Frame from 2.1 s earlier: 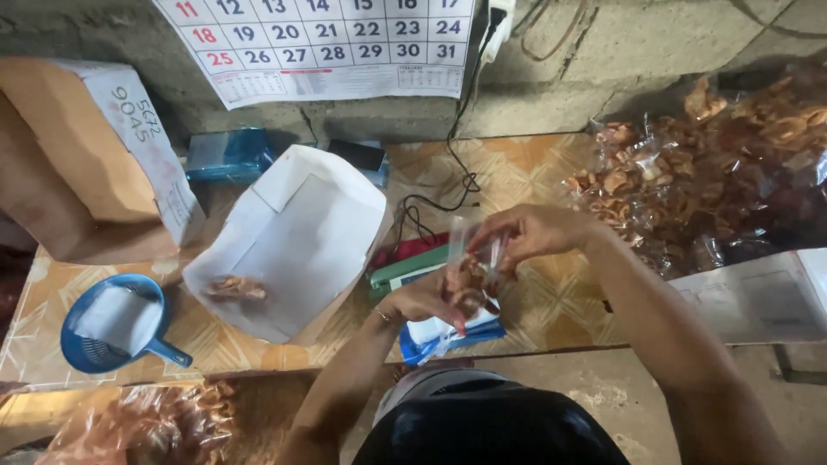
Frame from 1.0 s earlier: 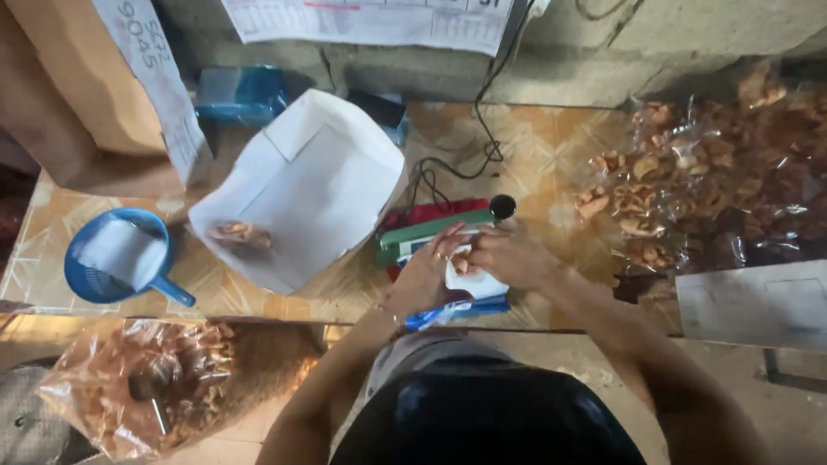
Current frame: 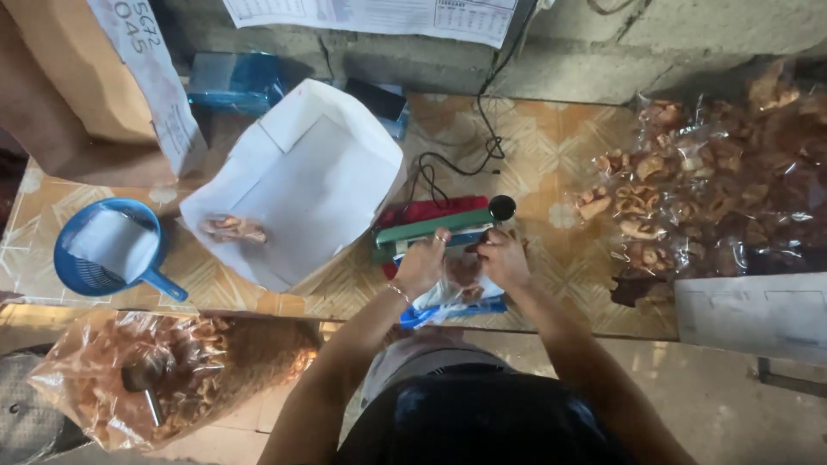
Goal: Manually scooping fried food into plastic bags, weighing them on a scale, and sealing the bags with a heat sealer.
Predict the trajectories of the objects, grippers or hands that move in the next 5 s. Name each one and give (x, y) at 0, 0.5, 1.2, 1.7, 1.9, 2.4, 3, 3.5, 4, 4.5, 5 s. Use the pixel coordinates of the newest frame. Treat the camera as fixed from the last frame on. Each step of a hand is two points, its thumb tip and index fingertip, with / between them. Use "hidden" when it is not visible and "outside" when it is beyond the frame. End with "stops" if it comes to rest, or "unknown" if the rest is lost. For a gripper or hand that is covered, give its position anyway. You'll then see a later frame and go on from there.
small clear bag of fried snacks: (463, 270) (465, 268) (464, 263) (462, 254) (466, 256) (465, 257) (468, 247) (489, 273) (498, 268) hidden hidden
small clear bag of fried snacks: (243, 230) (243, 230) (243, 230) (243, 230) (243, 230) (243, 230) (247, 227) (328, 209) (447, 225) (489, 215) (500, 218)
green heat sealer with black knob: (433, 227) (450, 214) (455, 214) (437, 215) (434, 214) (407, 218) (449, 233) stops
left hand: (444, 258)/(446, 239) (445, 222)/(439, 201) (449, 226)/(451, 204) (461, 241)/(448, 227) (474, 252)/(466, 237) (455, 246)/(455, 236) (241, 220)/(243, 221) (342, 202)/(341, 193) (455, 217)/(453, 212) (495, 211)/(501, 181) (515, 262)/(510, 226)
right hand: (478, 249)/(475, 253) (473, 249)/(467, 247) (474, 196)/(469, 188) (484, 205)/(475, 192) (484, 204)/(474, 192) (488, 189)/(485, 181) (458, 254)/(476, 258) (462, 281)/(476, 270) (495, 257)/(497, 261) (500, 216)/(510, 206) (528, 195)/(517, 171)

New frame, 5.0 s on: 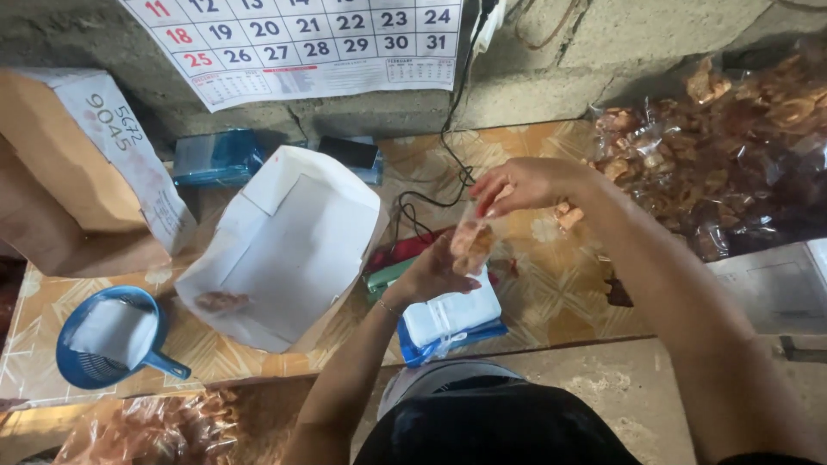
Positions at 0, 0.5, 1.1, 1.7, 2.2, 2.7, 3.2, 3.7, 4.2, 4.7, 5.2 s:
small clear bag of fried snacks: (470, 245) (480, 249) (463, 248) (480, 286) (483, 286) (481, 281) (448, 295) (447, 296) (459, 308) (456, 294) (454, 289)
green heat sealer with black knob: (394, 274) (394, 274) (394, 274) (394, 274) (394, 274) (394, 274) (394, 274) (394, 274) (394, 274) (422, 249) (426, 242)
left hand: (493, 285)/(483, 250) (478, 277)/(489, 250) (486, 302)/(473, 250) (472, 281)/(486, 287) (487, 338)/(490, 291) (493, 308)/(484, 266) (465, 334)/(457, 258) (446, 307)/(442, 309) (436, 291)/(437, 280) (432, 252)/(427, 238) (435, 257)/(430, 241)
right hand: (490, 220)/(478, 199) (507, 216)/(506, 205) (502, 258)/(502, 242) (509, 267)/(477, 254) (499, 256)/(494, 255) (488, 273)/(480, 270) (459, 299)/(465, 292) (467, 300)/(469, 303) (467, 281)/(470, 283) (473, 273)/(472, 278) (442, 220)/(446, 218)

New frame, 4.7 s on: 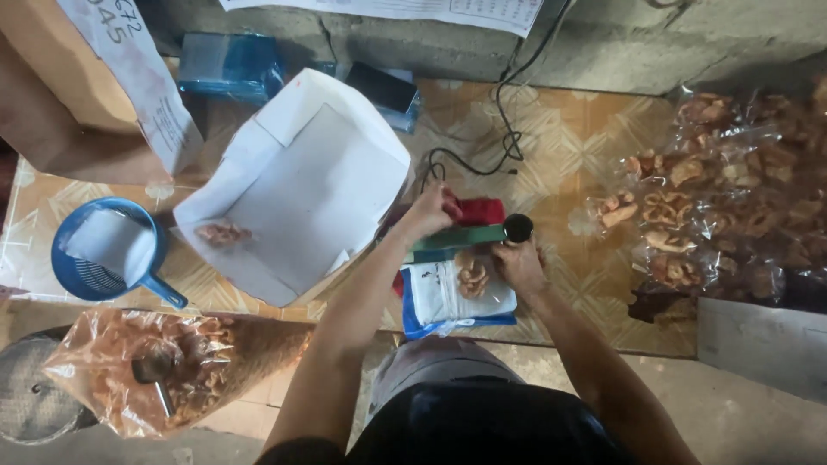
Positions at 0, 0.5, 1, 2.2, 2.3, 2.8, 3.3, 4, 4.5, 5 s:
small clear bag of fried snacks: (221, 234) (221, 234) (221, 234) (301, 238) (358, 232) (512, 254) (542, 255) (511, 252) (506, 273) (520, 294)
green heat sealer with black knob: (452, 238) (461, 239) (443, 245) (441, 282) stops
left hand: (455, 220)/(454, 203) (458, 226)/(455, 207) (444, 202)/(428, 182) (287, 216)/(295, 209) (342, 206)/(351, 202) (514, 205)/(514, 217) (540, 316)/(542, 263) (525, 314)/(521, 236) (512, 333)/(514, 280) (503, 348)/(527, 301)
right hand: (495, 253)/(492, 258) (478, 197)/(482, 191) (497, 215)/(494, 200) (472, 256)/(494, 255) (456, 264)/(471, 267) (644, 238)/(667, 208) (558, 218)/(567, 187) (527, 249)/(540, 226) (557, 248)/(529, 258) (549, 293)/(536, 286)

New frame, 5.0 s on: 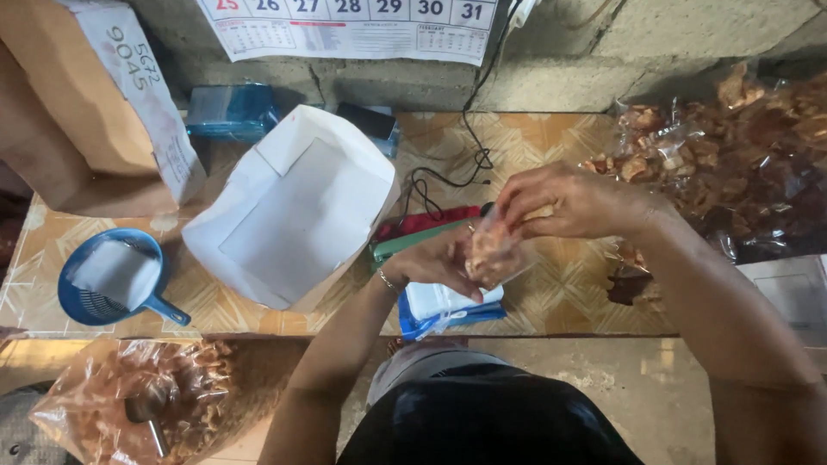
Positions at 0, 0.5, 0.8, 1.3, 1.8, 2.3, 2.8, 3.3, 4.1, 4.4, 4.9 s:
small clear bag of fried snacks: (492, 253) (460, 259) (450, 268) (464, 280) (459, 285) (460, 268) stops
green heat sealer with black knob: (420, 240) (420, 240) (420, 240) (420, 240) (420, 240) (439, 223) (443, 220) (437, 224) (431, 243) stops
left hand: (483, 302)/(499, 257) (467, 299)/(467, 245) (448, 292)/(450, 268) (455, 284)/(449, 285) (439, 266)/(440, 259) (438, 228)/(435, 205) (439, 235)/(443, 217) (438, 230)/(443, 219) (466, 242)/(450, 246) (468, 248)/(457, 242) (471, 245)/(464, 241)
right hand: (512, 237)/(501, 233) (476, 246)/(473, 254) (470, 256)/(467, 258) (487, 285)/(486, 279) (469, 259)/(475, 264) (461, 241)/(453, 241) (456, 201)/(460, 205) (468, 211)/(463, 211) (475, 217)/(468, 214) stops

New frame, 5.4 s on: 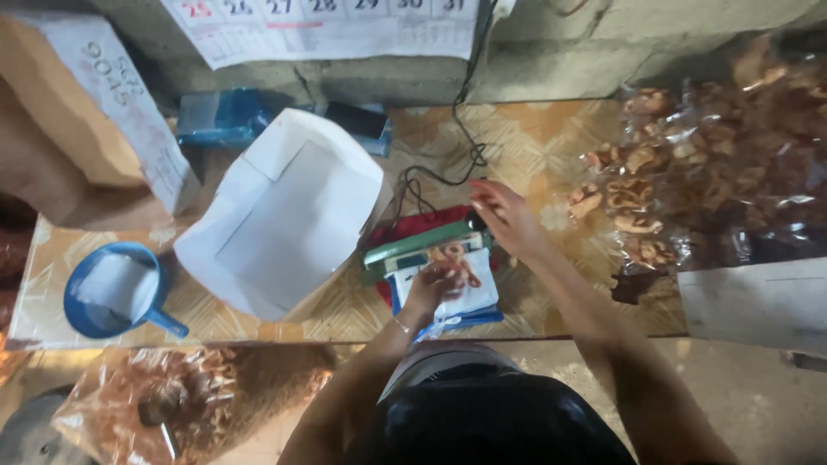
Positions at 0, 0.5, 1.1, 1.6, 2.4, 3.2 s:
small clear bag of fried snacks: (452, 264) (497, 269) (499, 254) (650, 189) hidden hidden
left hand: (463, 271)/(462, 262) (486, 305)/(490, 259) (494, 293)/(506, 264) (503, 283)/(505, 242) (482, 123)/(477, 117) (514, 5)/outside
right hand: (476, 204)/(475, 184) (489, 286)/(495, 268) (492, 273)/(495, 261) (626, 213)/(637, 198) (553, 163)/(531, 172) outside

